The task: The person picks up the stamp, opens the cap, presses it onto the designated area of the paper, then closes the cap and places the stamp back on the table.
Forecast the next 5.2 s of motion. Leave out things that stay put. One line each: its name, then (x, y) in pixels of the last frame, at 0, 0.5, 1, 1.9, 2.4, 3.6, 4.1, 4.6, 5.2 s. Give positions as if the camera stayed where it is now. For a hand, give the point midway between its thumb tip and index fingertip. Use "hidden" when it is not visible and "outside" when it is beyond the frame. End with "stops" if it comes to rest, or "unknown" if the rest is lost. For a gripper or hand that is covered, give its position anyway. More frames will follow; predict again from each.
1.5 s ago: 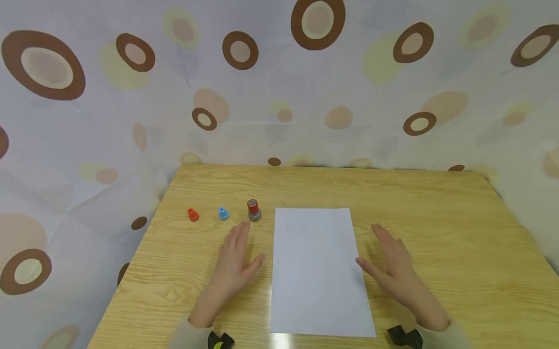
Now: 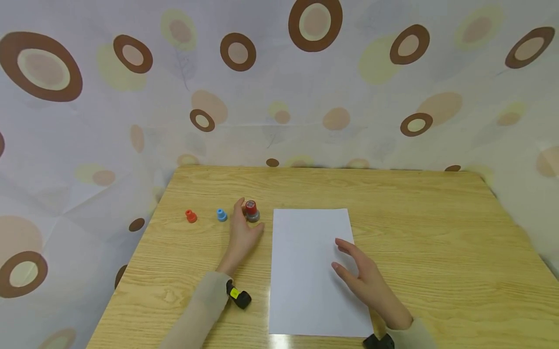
red and grey stamp: (252, 208) (251, 210) (262, 218) (305, 275) (314, 289) stops
grey stamp cap: (253, 217) (253, 218) (262, 227) (303, 285) (310, 300) stops
left hand: (261, 209) (262, 209) (271, 218) (313, 271) (321, 286) stops
right hand: (339, 249) (339, 250) (340, 250) (324, 264) (311, 282) stops

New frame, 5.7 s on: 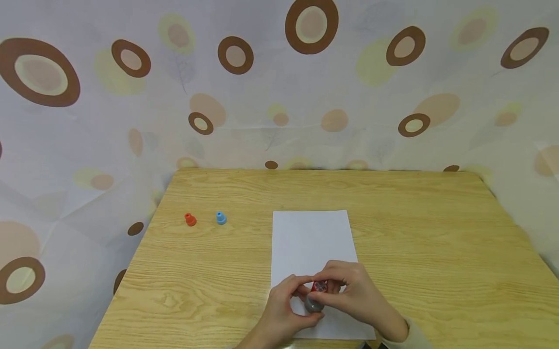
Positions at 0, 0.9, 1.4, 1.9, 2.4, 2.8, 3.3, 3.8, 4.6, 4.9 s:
red and grey stamp: (319, 289) (321, 284) (324, 276) (323, 278) (323, 278) (324, 281) (326, 284) (365, 262) (321, 216) (297, 213)
grey stamp cap: (314, 303) (314, 300) (309, 289) (311, 292) (309, 291) (308, 291) (310, 292) (289, 286) (309, 306) (309, 306)
left hand: (324, 291) (322, 292) (315, 287) (315, 293) (314, 288) (314, 290) (314, 291) (297, 287) (313, 304) (313, 305)
right hand: (316, 286) (320, 280) (324, 273) (325, 275) (325, 274) (318, 282) (319, 287) (354, 260) (316, 219) (301, 215)

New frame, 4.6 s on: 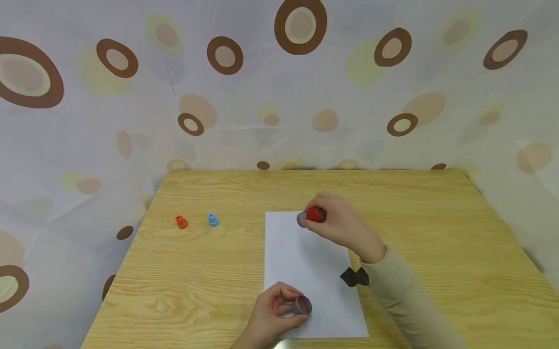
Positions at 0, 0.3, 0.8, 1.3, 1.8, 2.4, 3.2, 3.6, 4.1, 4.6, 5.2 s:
red and grey stamp: (313, 215) (289, 213) (279, 219) stops
right hand: (308, 219) (294, 215) (288, 219) stops

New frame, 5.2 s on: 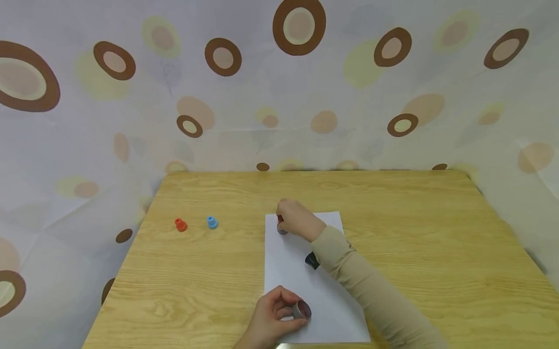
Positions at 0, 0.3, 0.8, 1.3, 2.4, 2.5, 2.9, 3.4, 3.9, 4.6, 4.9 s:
red and grey stamp: (281, 222) (281, 221) (285, 219) (293, 252) (292, 276) (291, 276) (293, 280) (292, 285) (294, 283) stops
grey stamp cap: (301, 310) (302, 310) (300, 303) (288, 287) (284, 288) (284, 288) (285, 291) (284, 293) (288, 296) stops
left hand: (307, 306) (307, 306) (304, 300) (291, 281) (289, 282) (289, 283) (291, 285) (292, 287) (296, 290) stops
right hand: (287, 223) (287, 222) (290, 221) (296, 251) (293, 276) (293, 276) (293, 278) (291, 284) (292, 281) stops

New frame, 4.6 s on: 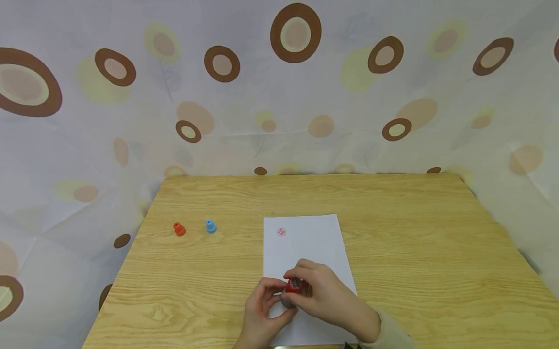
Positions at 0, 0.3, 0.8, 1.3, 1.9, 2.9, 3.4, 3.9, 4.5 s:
red and grey stamp: (293, 287) (296, 285) (306, 275) (351, 232) (404, 211) (403, 215) stops
grey stamp cap: (288, 301) (290, 300) (299, 287) (343, 242) (395, 219) (398, 223) stops
left hand: (297, 292) (298, 291) (299, 291) (300, 297) (298, 297) (294, 293) (277, 277) (229, 235) (219, 226)
right hand: (291, 284) (293, 282) (304, 272) (348, 229) (400, 206) (404, 201) (370, 225) (335, 257) (324, 268)

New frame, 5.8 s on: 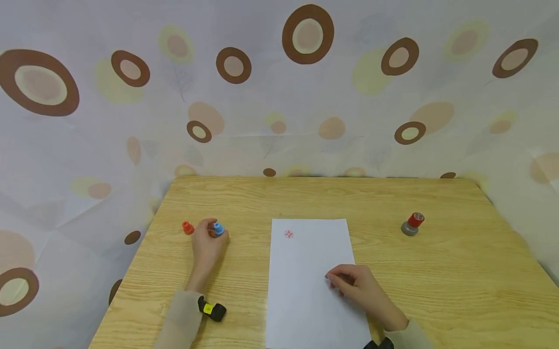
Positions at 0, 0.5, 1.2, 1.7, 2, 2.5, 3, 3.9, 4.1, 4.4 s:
small blue stamp: (218, 229) (228, 234) (277, 280) (303, 305) (306, 309) stops
left hand: (230, 223) (240, 231) (287, 273) (312, 297) stops
right hand: (331, 274) (331, 272) (318, 277) (307, 297) (307, 303) (308, 298) (308, 303) stops

